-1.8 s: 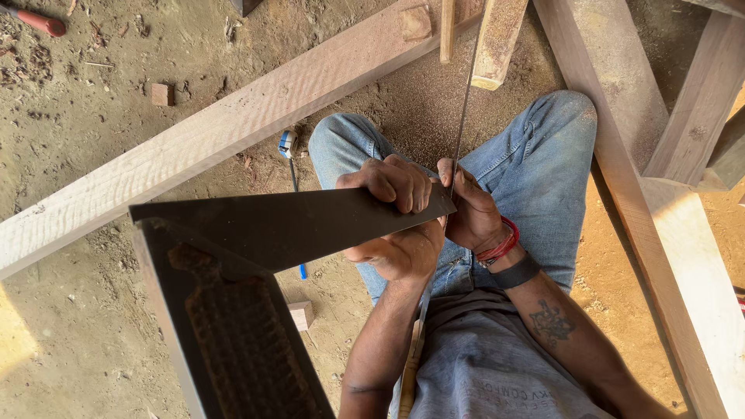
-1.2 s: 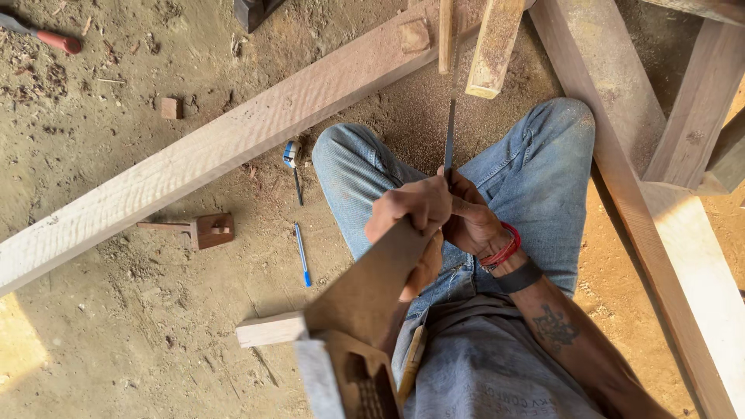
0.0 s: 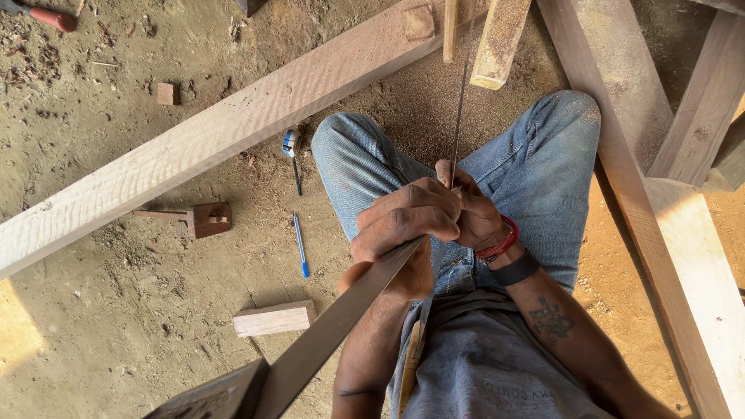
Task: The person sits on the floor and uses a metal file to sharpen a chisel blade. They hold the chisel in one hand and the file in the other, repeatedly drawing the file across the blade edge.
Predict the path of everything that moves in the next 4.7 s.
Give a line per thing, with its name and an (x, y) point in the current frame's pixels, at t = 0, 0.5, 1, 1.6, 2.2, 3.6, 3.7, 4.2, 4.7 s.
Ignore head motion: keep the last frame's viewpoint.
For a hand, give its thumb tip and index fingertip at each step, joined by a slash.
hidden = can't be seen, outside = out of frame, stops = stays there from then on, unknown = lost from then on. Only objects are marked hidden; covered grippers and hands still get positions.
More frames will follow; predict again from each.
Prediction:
metal try square: (305, 355) (320, 350) (335, 341) (373, 317) (373, 301) (240, 200) (236, 203) (247, 206) (328, 261)
left hand: (344, 286)/(452, 231) (351, 286)/(457, 237) (347, 297)/(454, 249) (365, 267)/(460, 226) (402, 251)/(463, 202) (335, 250)/(402, 187) (332, 248)/(384, 188) (354, 245)/(387, 190) (405, 285)/(417, 208)
right hand: (460, 191)/(449, 184) (460, 190)/(449, 184) (462, 192)/(451, 182) (463, 171)/(442, 158) (471, 171)/(452, 167) (473, 161)/(456, 176) (473, 163)/(456, 178) (470, 162)/(454, 176) (457, 185)/(447, 177)

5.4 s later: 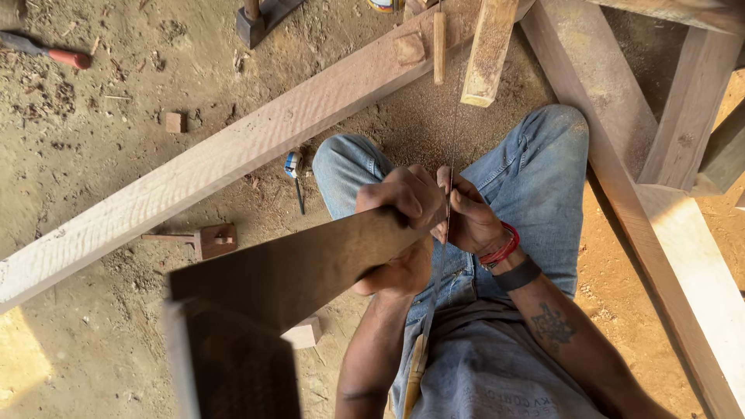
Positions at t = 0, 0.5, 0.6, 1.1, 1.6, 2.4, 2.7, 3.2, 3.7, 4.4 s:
metal try square: (274, 282) (266, 305) (272, 293) (284, 290) (371, 240) (318, 233) (319, 230) (283, 227) (270, 223) (298, 232)
left hand: (356, 303)/(411, 207) (331, 281)/(437, 218) (334, 276)/(438, 215) (338, 263)/(445, 215) (399, 239)/(457, 192) (381, 261)/(438, 190) (378, 262)/(448, 198) (355, 265)/(440, 190) (374, 254)/(398, 194) (386, 257)/(404, 201)
right hand: (458, 194)/(445, 189) (460, 192)/(444, 187) (460, 194)/(443, 189) (465, 173)/(449, 188) (461, 178)/(446, 173) (457, 173)/(448, 172) (465, 168)/(448, 183) (475, 167)/(459, 180) (475, 170)/(460, 185) (463, 190)/(457, 185)

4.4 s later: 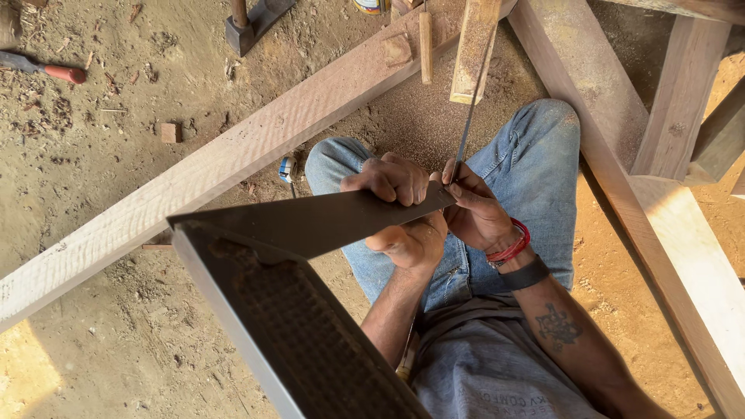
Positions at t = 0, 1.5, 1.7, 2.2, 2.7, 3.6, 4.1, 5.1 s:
metal try square: (285, 233) (299, 325) (304, 319) (312, 318) (335, 329) (358, 275) (329, 272) (241, 287)
left hand: (373, 254)/(391, 198) (353, 275)/(458, 200) (356, 273)/(458, 203) (357, 271)/(461, 206) (365, 272)/(470, 211) (402, 258)/(466, 193) (389, 283)/(447, 199) (344, 300)/(402, 204)
right hand: (453, 184)/(448, 180) (462, 189)/(446, 181) (462, 187)/(446, 180) (464, 186)/(447, 183) (464, 185)/(448, 178) (468, 169)/(450, 166) (460, 172)/(452, 172) (477, 166)/(461, 182)

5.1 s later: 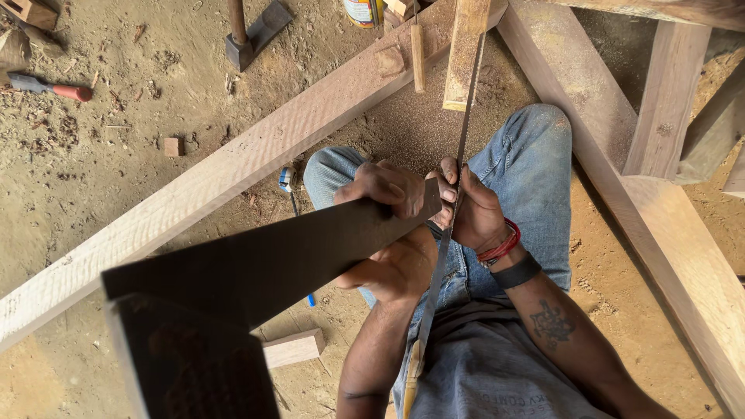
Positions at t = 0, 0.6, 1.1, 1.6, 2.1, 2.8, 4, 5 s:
metal try square: (239, 282) (263, 252) (310, 248) (358, 287) (219, 258) (273, 277) (313, 239) (322, 235)
long thin file-like blade with wooden handle: (452, 215) (449, 215) (451, 210) (449, 208) (456, 208) (452, 210) (461, 210) (465, 205)
left hand: (337, 292)/(392, 201) (362, 276)/(395, 202) (394, 271)/(406, 204) (403, 256)/(435, 213) (335, 260)/(421, 176) (349, 255)/(458, 180) (457, 196)/(463, 198) (439, 184)/(451, 182)
right hand: (469, 165)/(455, 182) (468, 167)/(452, 181) (457, 187)/(452, 178) (459, 185)/(447, 176) (468, 182)/(452, 177) (473, 185)/(447, 169) (477, 165)/(470, 156) (476, 175)/(476, 168)

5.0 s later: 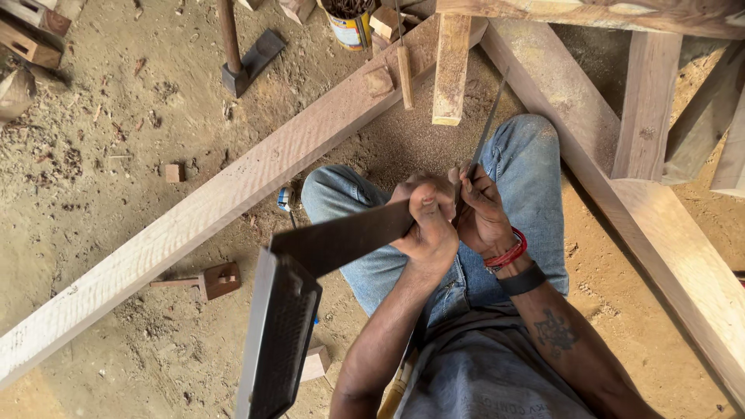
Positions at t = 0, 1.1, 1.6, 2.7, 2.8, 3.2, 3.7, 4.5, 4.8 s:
metal try square: (317, 247) (252, 238) (307, 262) (364, 321) (401, 351) (319, 316) (273, 336) (323, 311) (367, 282)
long thin file-like blade with wooden handle: (456, 212) (455, 221) (453, 221) (447, 213) (445, 215) (450, 218) (452, 222) (448, 225) (444, 224)
left hand: (426, 194)/(438, 191) (345, 273)/(402, 196) (388, 290)/(416, 212) (407, 317)/(434, 239) (413, 314)/(451, 234) (383, 320)/(434, 227) (333, 295)/(450, 205) (366, 266)/(467, 220) (442, 213)/(472, 195)
right hand: (465, 183)/(465, 175) (472, 178)/(460, 183) (471, 177)/(459, 182) (460, 191)/(448, 179) (462, 195)/(448, 180) (463, 192)/(450, 178) (467, 186)/(447, 177) (479, 175)/(460, 179) (463, 174)/(449, 162)

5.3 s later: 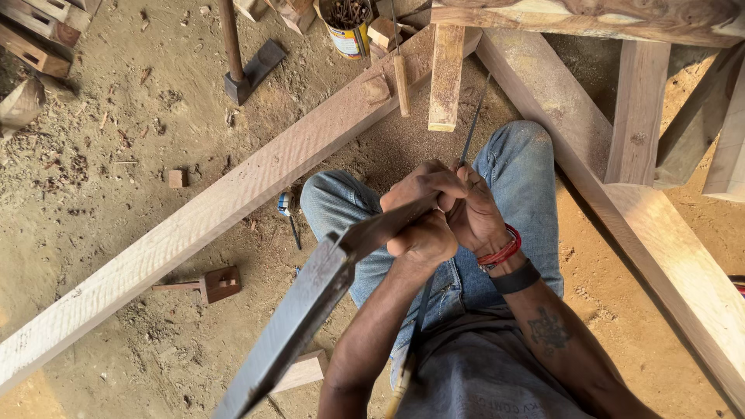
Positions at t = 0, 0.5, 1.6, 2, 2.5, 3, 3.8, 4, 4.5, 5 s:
metal try square: (355, 242) (339, 244) (246, 264) (247, 258) (256, 276) (354, 307) (324, 350) (307, 333) (323, 319) (367, 308)
left hand: (388, 260)/(458, 190) (395, 261)/(459, 183) (348, 286)/(391, 211) (350, 279)/(392, 210) (361, 290)/(388, 218) (397, 301)/(427, 227) (346, 302)/(452, 191) (353, 282)/(463, 203) (359, 269)/(469, 211) (388, 266)/(473, 227)
right hand: (468, 177)/(451, 170) (467, 172)/(452, 188) (466, 171)/(448, 184) (466, 172)/(448, 181) (457, 191)/(451, 188) (455, 196)/(444, 177) (468, 192)/(449, 174) (467, 189)/(447, 180) (472, 179)/(450, 182) (467, 181)/(445, 179)

